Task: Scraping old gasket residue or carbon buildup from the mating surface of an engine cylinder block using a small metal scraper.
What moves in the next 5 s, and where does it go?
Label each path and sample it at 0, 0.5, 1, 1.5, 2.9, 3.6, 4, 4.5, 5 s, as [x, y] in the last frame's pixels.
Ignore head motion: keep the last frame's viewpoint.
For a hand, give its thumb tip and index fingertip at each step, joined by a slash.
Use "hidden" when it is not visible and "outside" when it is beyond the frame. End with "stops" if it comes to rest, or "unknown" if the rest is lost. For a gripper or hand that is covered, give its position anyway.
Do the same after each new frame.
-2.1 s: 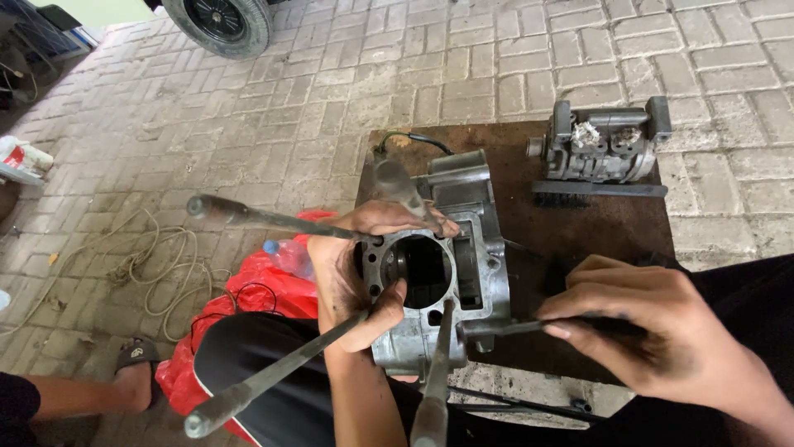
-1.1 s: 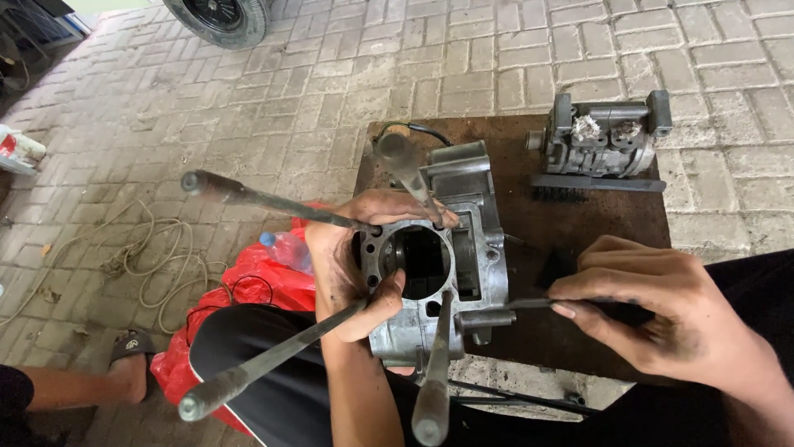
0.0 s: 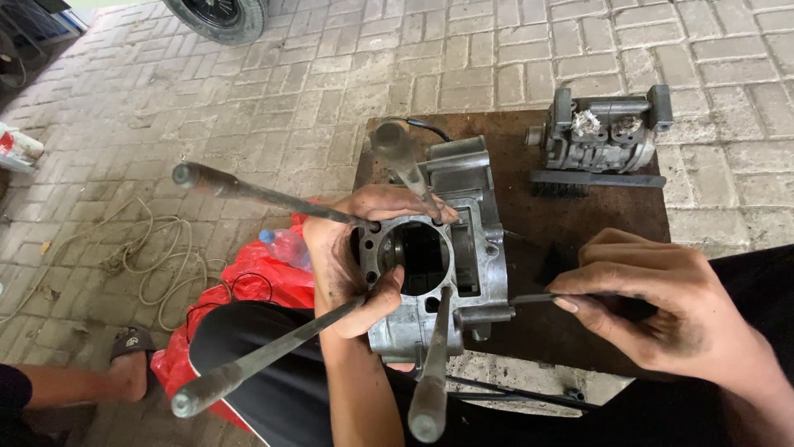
flat metal scraper blade: [546, 297] [547, 298] [546, 295] [546, 299] [537, 312] [530, 310] [526, 310] hidden hidden
right hand: [557, 307]/[555, 296] [559, 308]/[556, 294] [557, 308]/[554, 293] [555, 309]/[555, 300] [545, 320]/[537, 302] [518, 317]/[510, 310] [508, 316]/[518, 318] [520, 313]/[515, 305] [518, 303]/[513, 298]

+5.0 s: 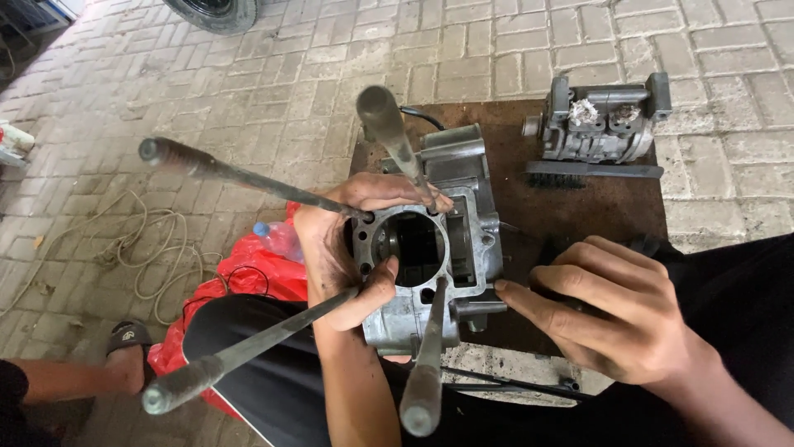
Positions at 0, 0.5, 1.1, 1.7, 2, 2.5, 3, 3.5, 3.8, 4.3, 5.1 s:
grey engine crankcase with four long studs: [424, 246] [423, 249] [417, 234] [410, 226] [413, 233] [414, 233] [412, 232] [414, 234] [417, 237] [426, 231] [462, 264]
flat metal scraper blade: hidden hidden [539, 267] [511, 260] [509, 268] [509, 271] [510, 273] [520, 263] [619, 175] [562, 226] [602, 223]
left hand: [406, 255]/[419, 208] [396, 258]/[392, 198] [387, 234]/[412, 160] [398, 208]/[403, 150] [398, 223]/[408, 172] [395, 227]/[406, 171] [394, 227]/[406, 172] [395, 232]/[406, 178] [398, 235]/[407, 173] [395, 212]/[389, 161] [473, 316]/[471, 230]
right hand: [512, 298]/[508, 293] [537, 333]/[499, 297] [545, 273]/[548, 262] [514, 271]/[511, 257] [511, 277]/[517, 263] [515, 275]/[521, 263] [514, 282]/[523, 272] [529, 270]/[535, 270] [615, 179]/[609, 184] [567, 224]/[575, 193] [585, 197]/[588, 198]

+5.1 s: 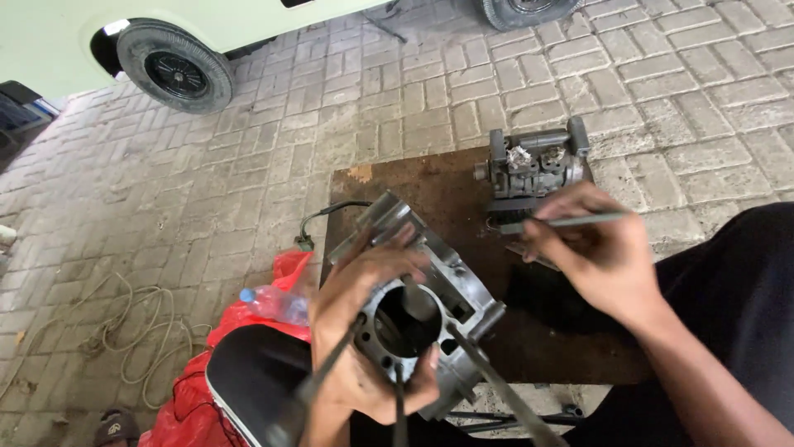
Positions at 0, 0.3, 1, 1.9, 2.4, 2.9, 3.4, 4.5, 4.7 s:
grey engine crankcase with four long studs: [416, 308] [415, 299] [416, 291] [418, 293] [417, 297] [415, 300] [415, 302] [404, 305] [405, 303]
small thin-handled wire brush: [561, 222] [589, 278] [544, 321] [546, 313] [554, 343] [564, 336] [557, 316] [555, 326] [558, 369]
left hand: [431, 354]/[419, 277] [417, 333]/[406, 268] [412, 312]/[399, 254] [409, 323]/[398, 268] [415, 332]/[407, 274] [413, 339]/[402, 284] [411, 341]/[405, 277] [402, 345]/[404, 267] [401, 343]/[408, 268]
right hand: [526, 231]/[530, 231] [561, 280]/[557, 276] [519, 320]/[535, 325] [529, 315]/[539, 313] [523, 340]/[550, 344] [522, 341]/[558, 339] [523, 313]/[548, 318] [523, 326]/[541, 316] [522, 354]/[548, 360]

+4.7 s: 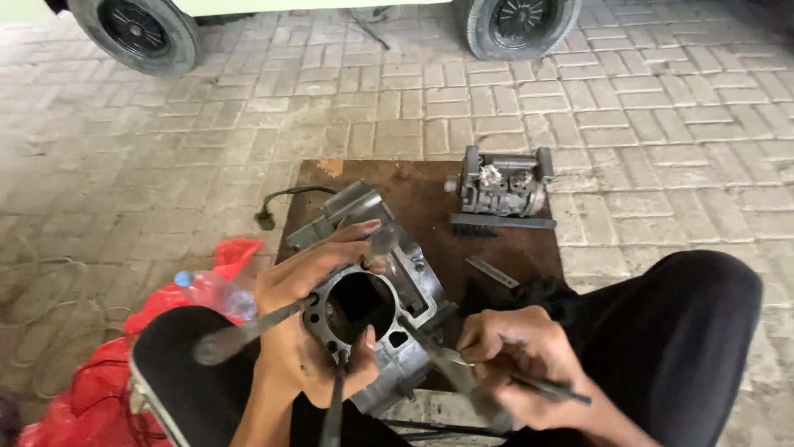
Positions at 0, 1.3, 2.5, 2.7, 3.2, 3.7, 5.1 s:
small thin-handled wire brush: [511, 375] [505, 342] [501, 305] [493, 331] [515, 335] [523, 320] [559, 275]
left hand: [361, 340]/[377, 262] [351, 334]/[358, 271] [357, 307]/[358, 246] [361, 302]/[355, 250] [371, 327]/[375, 243] [362, 322]/[366, 247] [364, 317]/[370, 249]
right hand: [478, 359]/[501, 366] [476, 343]/[500, 342] [475, 298]/[494, 305] [463, 332]/[484, 323] [481, 333]/[508, 330] [480, 310]/[485, 305] [524, 253]/[529, 255]

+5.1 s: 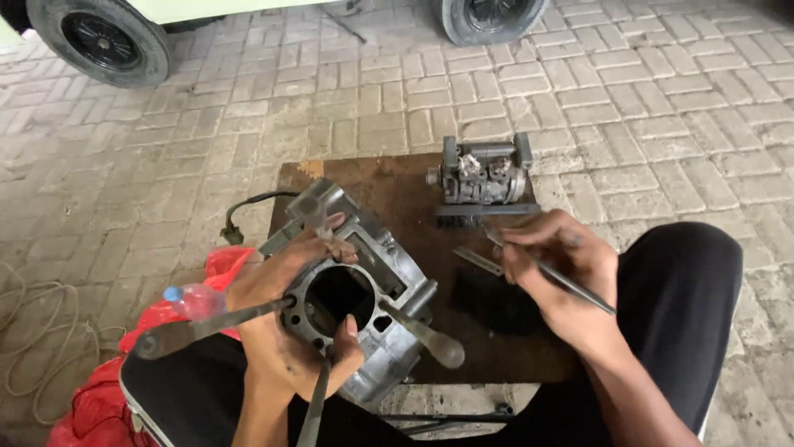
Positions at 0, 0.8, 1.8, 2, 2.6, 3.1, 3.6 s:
grey engine crankcase with four long studs: [352, 291] [353, 294] [356, 290] [358, 290] [368, 287] [359, 283] [342, 291]
small thin-handled wire brush: [542, 267] [490, 352] [514, 292] [509, 297] [509, 293] [511, 270] [478, 260]
left hand: [346, 325]/[347, 257] [348, 325]/[346, 257] [360, 331]/[353, 247] [368, 331]/[362, 256] [385, 331]/[377, 253] [376, 322]/[366, 245] [342, 330]/[340, 248]
right hand: [506, 248]/[511, 249] [444, 340]/[462, 340] [462, 284]/[467, 287] [467, 294]/[459, 299] [472, 292]/[468, 294] [476, 262]/[476, 273] [457, 260]/[452, 244]

